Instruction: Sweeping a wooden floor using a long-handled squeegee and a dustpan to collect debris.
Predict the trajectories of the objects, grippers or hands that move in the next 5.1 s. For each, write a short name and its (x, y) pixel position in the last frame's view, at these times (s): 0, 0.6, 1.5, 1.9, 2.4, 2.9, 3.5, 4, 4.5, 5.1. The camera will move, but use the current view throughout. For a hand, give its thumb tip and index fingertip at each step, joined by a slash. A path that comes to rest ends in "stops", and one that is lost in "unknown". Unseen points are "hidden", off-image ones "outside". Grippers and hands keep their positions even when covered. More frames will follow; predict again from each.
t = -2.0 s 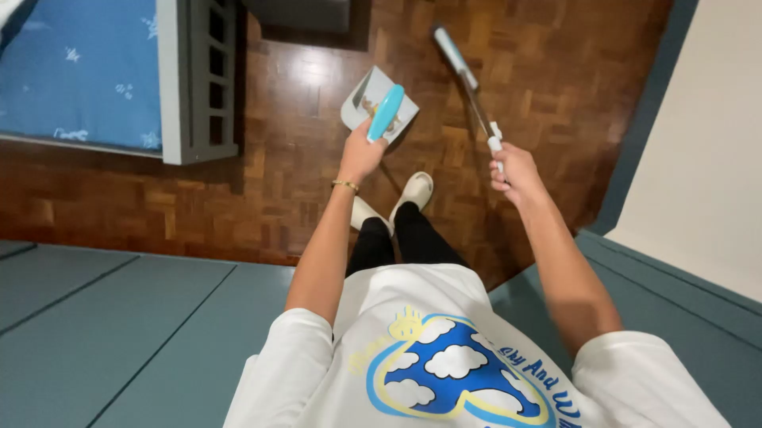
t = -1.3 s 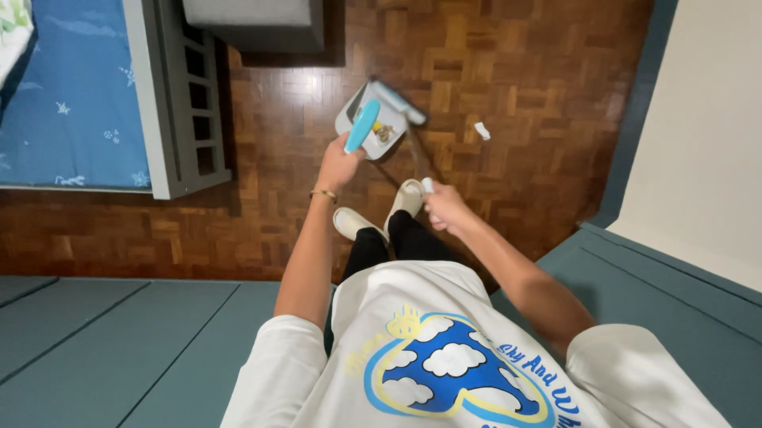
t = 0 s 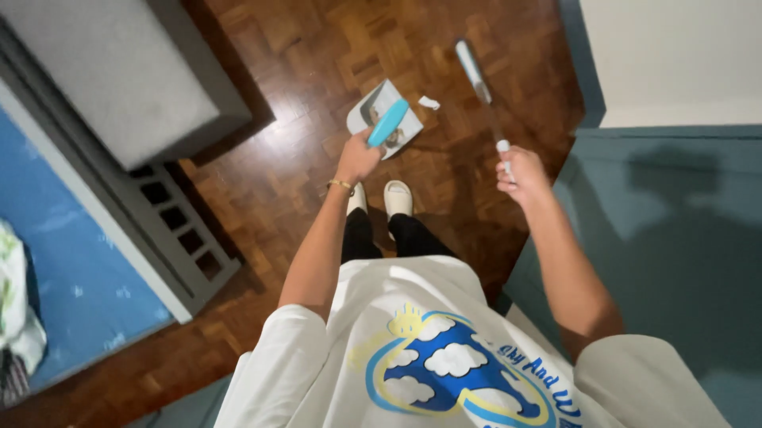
gray dustpan with turquoise handle: (385, 121) (384, 116) (370, 89) (362, 82) (359, 77) (353, 76) (395, 73) (456, 68) (467, 63) (460, 56)
long-handled squeegee broom: (473, 71) (423, 98) (419, 55) (446, 42) (389, 70) (378, 69) (464, 59) (559, 46) (534, 45) (491, 41)
left hand: (383, 152)/(382, 137) (378, 150)/(380, 139) (351, 122)/(351, 116) (351, 109)/(350, 104) (346, 103)/(346, 96) (346, 105)/(347, 95) (391, 100)/(392, 89) (449, 90)/(448, 81) (449, 86)/(449, 77) (442, 84)/(440, 73)
right hand: (503, 154)/(501, 150) (422, 190)/(426, 182) (443, 164)/(453, 160) (446, 144)/(452, 138) (396, 172)/(400, 158) (416, 156)/(416, 152) (480, 152)/(481, 150) (549, 141)/(547, 138) (531, 130)/(524, 143) (524, 120)/(520, 118)

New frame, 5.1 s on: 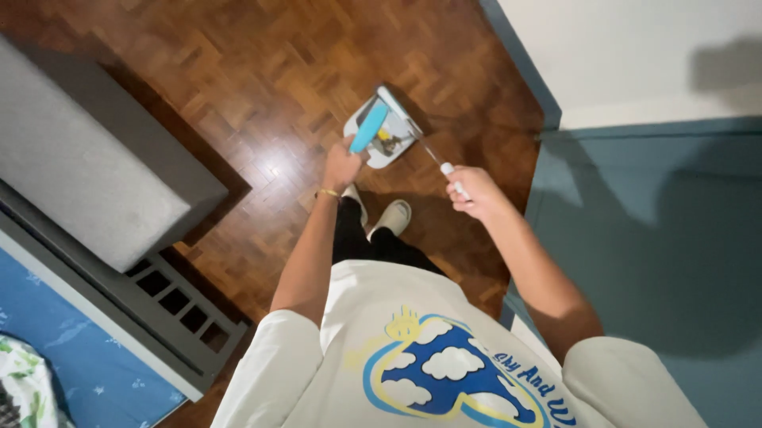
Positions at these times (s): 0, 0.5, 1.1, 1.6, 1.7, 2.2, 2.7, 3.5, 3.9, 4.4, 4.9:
gray dustpan with turquoise handle: (379, 128) (333, 77) (290, 43) (296, 38) (295, 37) outside outside outside (208, 84) (190, 161) (193, 167)
long-handled squeegee broom: (400, 113) (380, 9) outside (312, 28) (310, 18) outside outside outside (162, 26) (138, 69) (187, 140)
left hand: (367, 157)/(365, 146) (317, 111)/(317, 101) (307, 76)/(306, 66) (312, 64)/(309, 61) (311, 66)/(308, 60) (314, 17)/(311, 10) outside (291, 20)/(283, 20) (223, 113)/(217, 109) (216, 180)/(214, 178) (220, 181)/(218, 177)
right hand: (448, 176)/(447, 172) (430, 88)/(430, 84) (390, 83)/(395, 79) (384, 80)/(391, 76) (389, 58)/(397, 54) outside outside outside (247, 0)/outside (236, 71)/(234, 67) (265, 115)/(273, 116)

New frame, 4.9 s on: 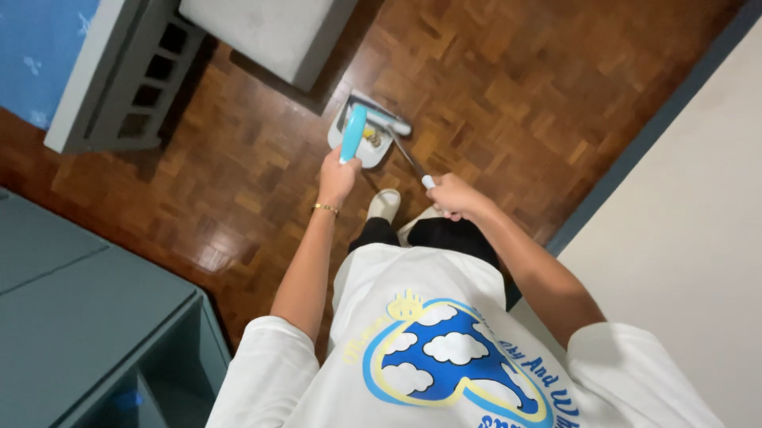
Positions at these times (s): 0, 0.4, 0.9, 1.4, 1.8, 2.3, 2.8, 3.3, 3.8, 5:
gray dustpan with turquoise handle: (361, 132) (366, 110) (356, 72) (356, 69) (352, 81) (320, 135) (292, 150) (288, 155) (293, 152) (515, 108)
long-handled squeegee broom: (382, 115) (400, 62) outside outside (378, 14) (345, 91) (349, 44) (347, 88) (307, 144) (633, 101)
left hand: (357, 164)/(357, 156) (358, 142)/(356, 134) (356, 110)/(352, 103) (363, 115)/(360, 108) (359, 122)/(356, 117) (319, 167)/(316, 161) (294, 180)/(291, 172) (291, 188)/(291, 181) (291, 186)/(289, 180) (507, 135)/(502, 121)
right hand: (429, 192)/(427, 191) (476, 110)/(475, 113) outside (443, 30)/(442, 38) (422, 116)/(424, 111) (420, 130)/(417, 128) (418, 88)/(416, 89) (392, 161)/(394, 160) (390, 175)/(387, 169) (649, 181)/(647, 185)

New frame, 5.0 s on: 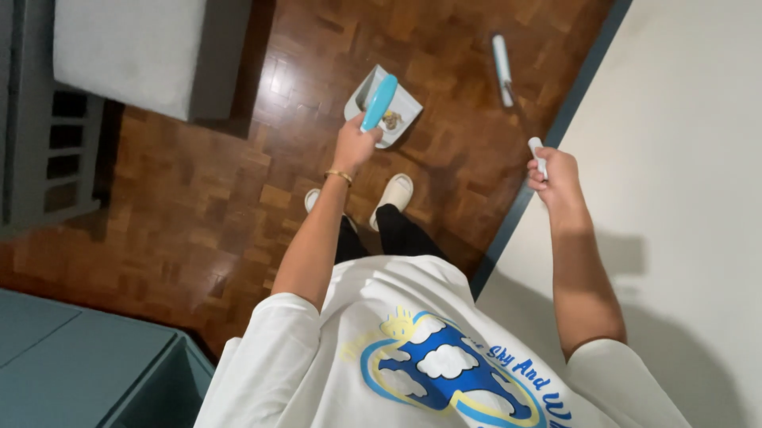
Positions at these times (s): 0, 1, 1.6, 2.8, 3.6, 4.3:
gray dustpan with turquoise handle: (383, 107) (430, 87) (432, 87) (563, 69) (557, 82) (527, 98)
long-handled squeegee broom: (502, 70) (459, 82) (478, 72) outside (594, 43) (562, 80)
left hand: (381, 136)/(379, 121) (427, 117)/(426, 109) (431, 115)/(431, 104) (562, 119)/(554, 111) (554, 121)/(544, 108) (526, 125)/(518, 107)
right hand: (538, 148)/(539, 152) (453, 177)/(452, 174) (535, 166)/(529, 165) (645, 79)/(640, 77) (572, 149)/(568, 146) (597, 177)/(588, 175)

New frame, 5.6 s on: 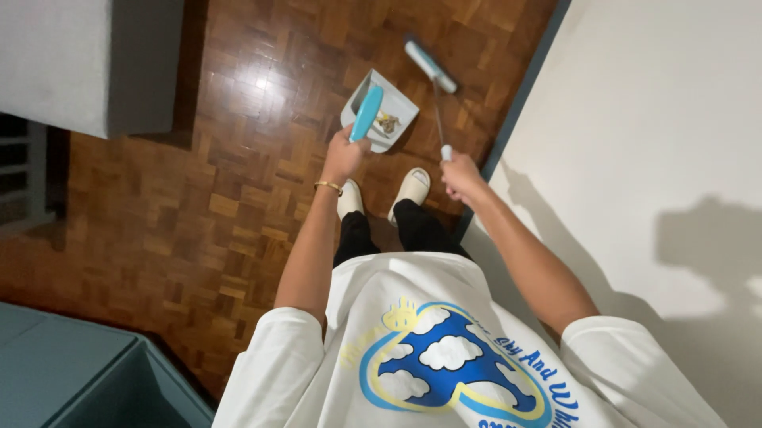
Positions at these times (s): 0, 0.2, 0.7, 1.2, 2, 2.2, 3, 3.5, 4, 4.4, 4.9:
gray dustpan with turquoise handle: (379, 112) (372, 115) (364, 122) (364, 126) (355, 128) (350, 130) (311, 144) (297, 150) (299, 152) (325, 147) (417, 118)
long-handled squeegee broom: (431, 67) (409, 83) (378, 115) (452, 75) (425, 93) (382, 114) (397, 89) (394, 85) (326, 131) (368, 124) (509, 76)
left hand: (370, 147)/(371, 134) (369, 149)/(370, 139) (366, 153)/(367, 140) (369, 159)/(372, 145) (352, 162)/(353, 149) (348, 167)/(348, 153) (296, 170)/(299, 156) (289, 187)/(293, 172) (292, 182)/(294, 171) (315, 175)/(318, 159) (398, 151)/(401, 135)
right hand: (444, 162)/(448, 156) (426, 179)/(430, 173) (440, 186)/(440, 178) (502, 173)/(503, 167) (427, 191)/(432, 183) (396, 211)/(402, 201) (452, 162)/(453, 160) (408, 164)/(416, 159) (365, 206)/(372, 197) (453, 193)/(452, 197) (529, 172)/(530, 174)

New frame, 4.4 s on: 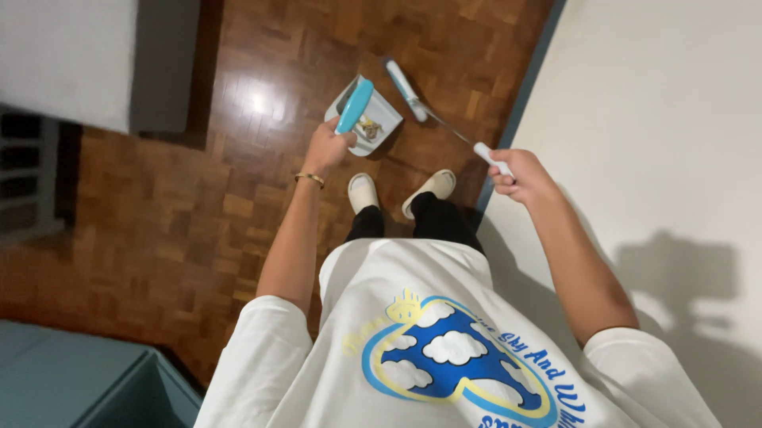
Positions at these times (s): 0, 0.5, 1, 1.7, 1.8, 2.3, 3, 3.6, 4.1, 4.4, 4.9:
gray dustpan with turquoise handle: (363, 117) (453, 83) (509, 54) (503, 41) (504, 38) outside outside outside outside outside outside
long-handled squeegee broom: (406, 90) (540, 38) outside (520, 38) (524, 34) outside outside outside outside outside outside
left hand: (354, 144)/(354, 130) (437, 116)/(436, 103) (501, 97)/(494, 83) (516, 69)/(507, 62) (515, 64)/(506, 57) (511, 19)/(499, 8) outside outside outside outside outside
right hand: (493, 152)/(492, 158) (563, 130)/(563, 133) (572, 97)/(574, 95) (531, 131)/(527, 131) (544, 113)/(536, 121) (581, 59)/(577, 64) outside outside outside outside outside

